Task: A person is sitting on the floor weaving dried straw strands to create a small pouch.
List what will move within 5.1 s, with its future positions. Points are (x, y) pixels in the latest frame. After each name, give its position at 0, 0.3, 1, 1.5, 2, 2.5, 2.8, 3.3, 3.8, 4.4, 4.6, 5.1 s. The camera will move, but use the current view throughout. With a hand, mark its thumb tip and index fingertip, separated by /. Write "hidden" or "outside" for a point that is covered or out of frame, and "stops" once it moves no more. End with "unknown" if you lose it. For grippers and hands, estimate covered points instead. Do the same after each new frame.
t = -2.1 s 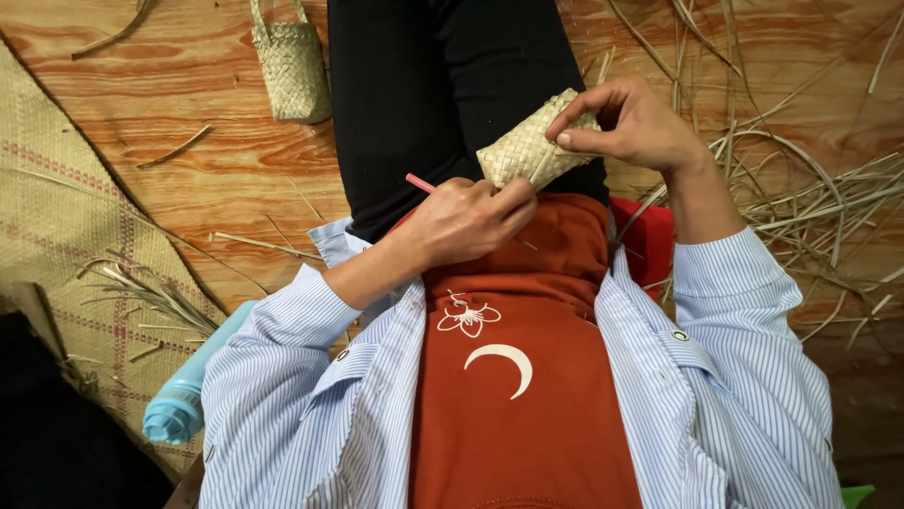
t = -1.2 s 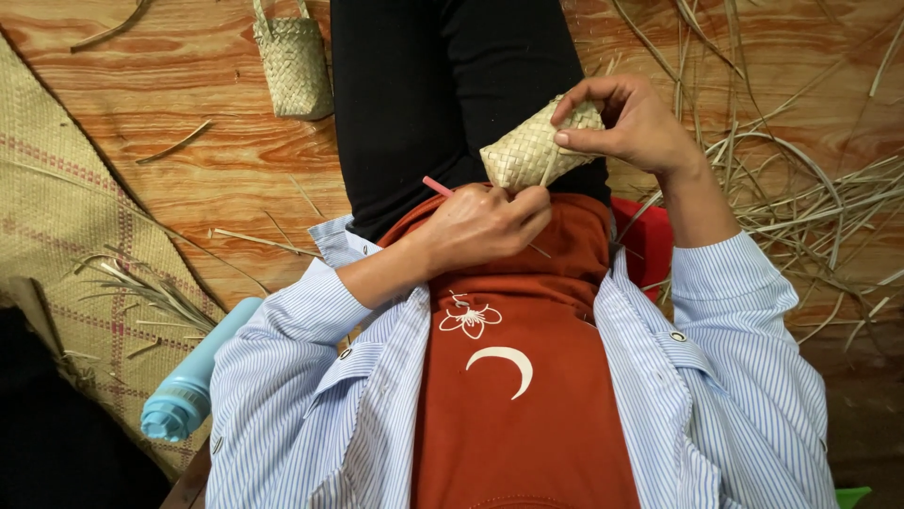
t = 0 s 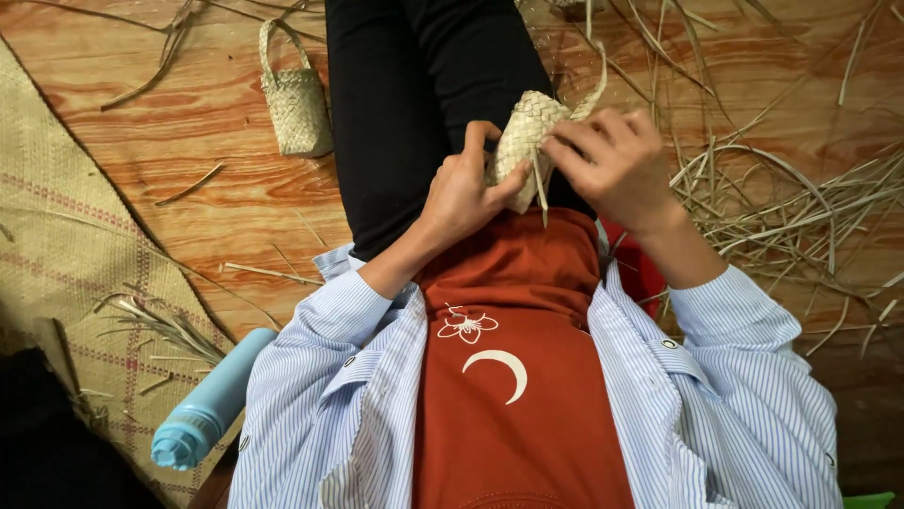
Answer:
small woven straw pouch with unfinished handle: (525, 146) (533, 145) (542, 150) (541, 146) (536, 127) (536, 120) (537, 119) (527, 174) (515, 194) (543, 117) stops
pink-handled needle tool: hidden hidden (488, 152) (461, 183) (430, 217) (437, 204) (449, 222) (466, 247) (480, 267) (497, 210) stops
left hand: (532, 170)/(499, 137) (532, 171)/(497, 147) (532, 158)/(540, 138) (538, 141)/(535, 130) (504, 173)/(525, 142) (509, 155)/(529, 129) (509, 151)/(532, 127) (519, 192)/(530, 163) (517, 205)/(507, 191) (541, 147)/(543, 117) (536, 142)/(541, 112) (538, 151)/(538, 112)
right hand: (556, 138)/(554, 141) (558, 146)/(566, 147) (552, 164)/(549, 169) (555, 157)/(541, 91) (556, 132)/(551, 110) (558, 119)/(557, 101) (559, 120)/(558, 100) (543, 185)/(536, 162) (544, 190)/(542, 183) (584, 158)/(588, 152) (585, 154)/(583, 159) (587, 140)/(585, 138)

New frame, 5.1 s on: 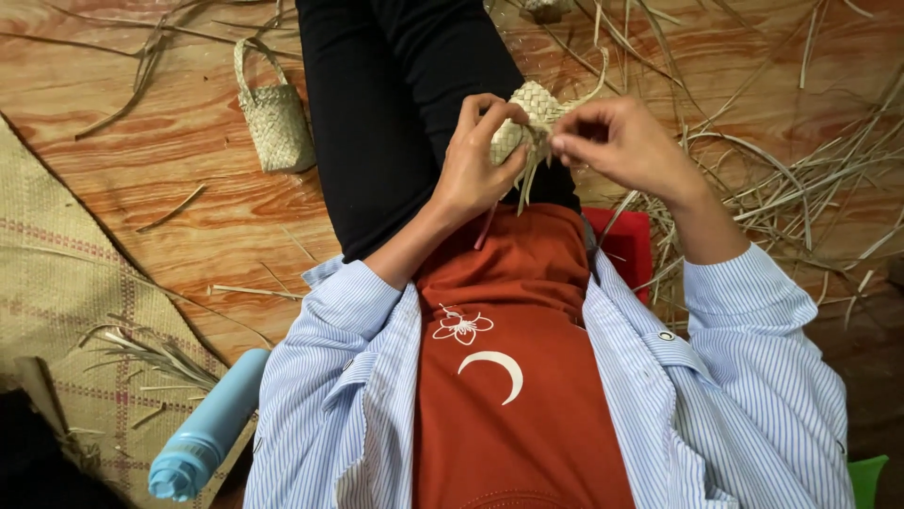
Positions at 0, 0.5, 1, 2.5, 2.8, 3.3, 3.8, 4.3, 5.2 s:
small woven straw pouch with unfinished handle: (524, 123) (525, 128) (512, 140) stops
pink-handled needle tool: (492, 216) (494, 220) hidden hidden hidden (503, 177) (483, 179) (491, 185) (489, 188)
left hand: (525, 154)/(522, 117) (521, 164)/(513, 119) (476, 176)/(483, 179) (486, 212)/(487, 201) (490, 200)/(495, 166) (505, 170)/(500, 164) stops
right hand: (572, 141)/(570, 139) (551, 118)/(549, 113) (537, 116)/(536, 108) (532, 130)/(541, 133) (525, 139)/(533, 137) (522, 158)/(526, 136) (527, 162)/(510, 137) (532, 161)/(543, 152) (527, 163)/(518, 150)

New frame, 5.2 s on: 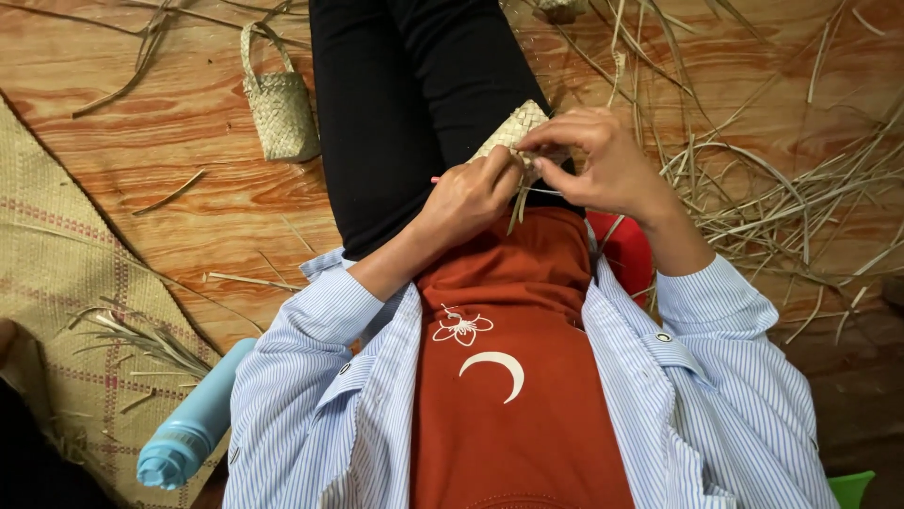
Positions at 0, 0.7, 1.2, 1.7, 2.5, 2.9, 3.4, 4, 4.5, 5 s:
pink-handled needle tool: (494, 185) (494, 187) (497, 176) (503, 179) (497, 181) (500, 178) (500, 180) (494, 177) (489, 210) (487, 216)
left hand: (510, 166)/(511, 164) (508, 165)/(513, 163) (508, 161)/(517, 152) (510, 165)/(523, 150) (514, 162)/(515, 156) (513, 161)/(517, 155) (510, 165)/(521, 151) (505, 163)/(511, 154) (508, 198)/(505, 192) (509, 200)/(503, 196)
right hand: (533, 161)/(525, 148) (525, 151)/(528, 139) (537, 155)/(535, 131) (523, 141)/(529, 127) (526, 141)/(525, 130) (519, 132)/(523, 120) (529, 143)/(525, 123) (536, 137)/(534, 123) (532, 147)/(530, 140) (538, 147)/(527, 140)

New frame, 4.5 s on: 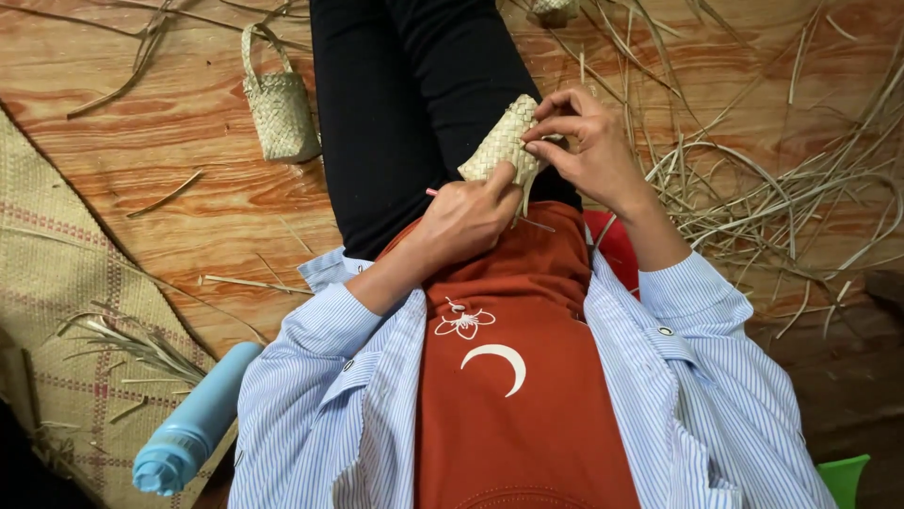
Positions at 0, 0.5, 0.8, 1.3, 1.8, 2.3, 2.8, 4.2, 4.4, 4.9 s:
right hand: (529, 148)/(527, 142) (535, 148)/(524, 141) (535, 151)/(527, 146) (523, 148)/(540, 97) (528, 150)/(539, 94) (535, 149)/(538, 92) (536, 151)/(539, 94) (536, 153)/(532, 100) stops

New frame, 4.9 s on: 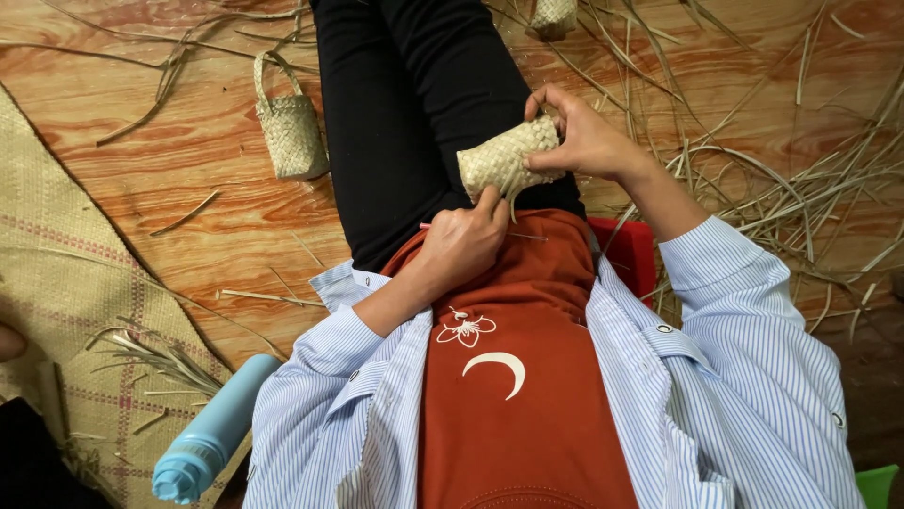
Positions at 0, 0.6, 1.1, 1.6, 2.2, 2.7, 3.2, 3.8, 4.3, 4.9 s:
small woven straw pouch with unfinished handle: (510, 160) (514, 127) (496, 146) (496, 153) (469, 50) outside (493, 54) (477, 111) (475, 113) (471, 129)
pink-handled needle tool: (482, 232) hidden hidden hidden hidden hidden hidden hidden (391, 65) (419, 82)
left hand: (491, 214)/(489, 213) (499, 161)/(476, 125) (507, 204)/(483, 136) (504, 205)/(482, 137) (486, 117)/(459, 73) (526, 56)/outside (456, 81)/(418, 36) (454, 131)/(437, 141) (448, 112)/(447, 108) (462, 101)/(453, 104)
right hand: (533, 163)/(528, 120) (528, 153)/(528, 97) (501, 159)/(490, 92) (497, 170)/(484, 109) (528, 76)/outside (502, 70)/outside (466, 124)/(488, 36) (496, 154)/(467, 70) (481, 165)/(485, 62) (508, 140)/(510, 108)

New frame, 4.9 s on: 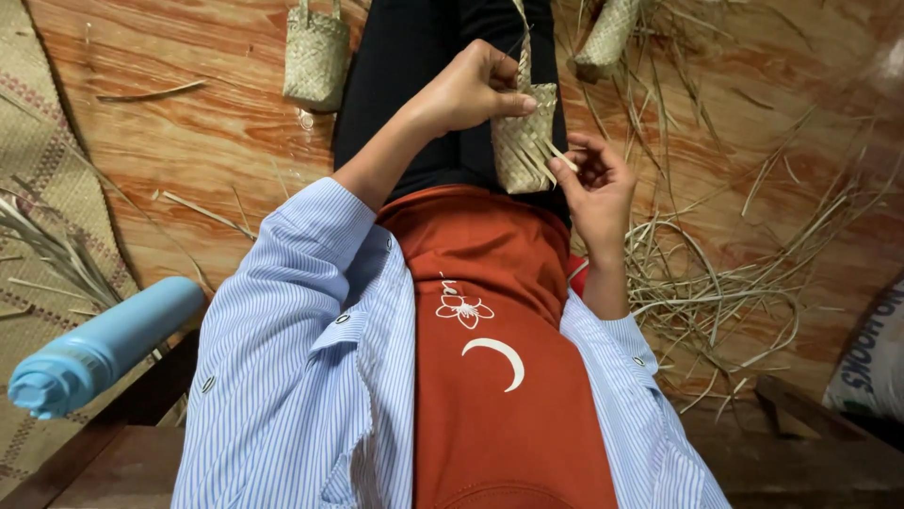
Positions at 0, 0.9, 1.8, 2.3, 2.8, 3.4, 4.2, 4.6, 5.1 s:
small woven straw pouch with unfinished handle: (524, 139) (527, 153) (536, 161) (535, 163) (535, 161) (535, 165) (548, 162) (552, 156) (540, 166)
pink-handled needle tool: (497, 72) (506, 82) (513, 93) (512, 94) (500, 89) hidden hidden hidden hidden
left hand: (528, 110)/(519, 108) (532, 129)/(523, 127) (534, 145)/(533, 139) (533, 150)/(536, 142) (525, 144)/(534, 136) (528, 149)/(527, 147) (566, 123)/(555, 120) (543, 154)/(544, 140) (525, 161)/(529, 146)
right hand: (553, 164)/(568, 137) (554, 167)/(557, 157) (574, 194)/(561, 191) (579, 174)/(572, 178) (553, 204)/(547, 196) (566, 169)/(573, 159) (536, 189)/(557, 141) (541, 188)/(573, 145) (556, 173)/(581, 124)

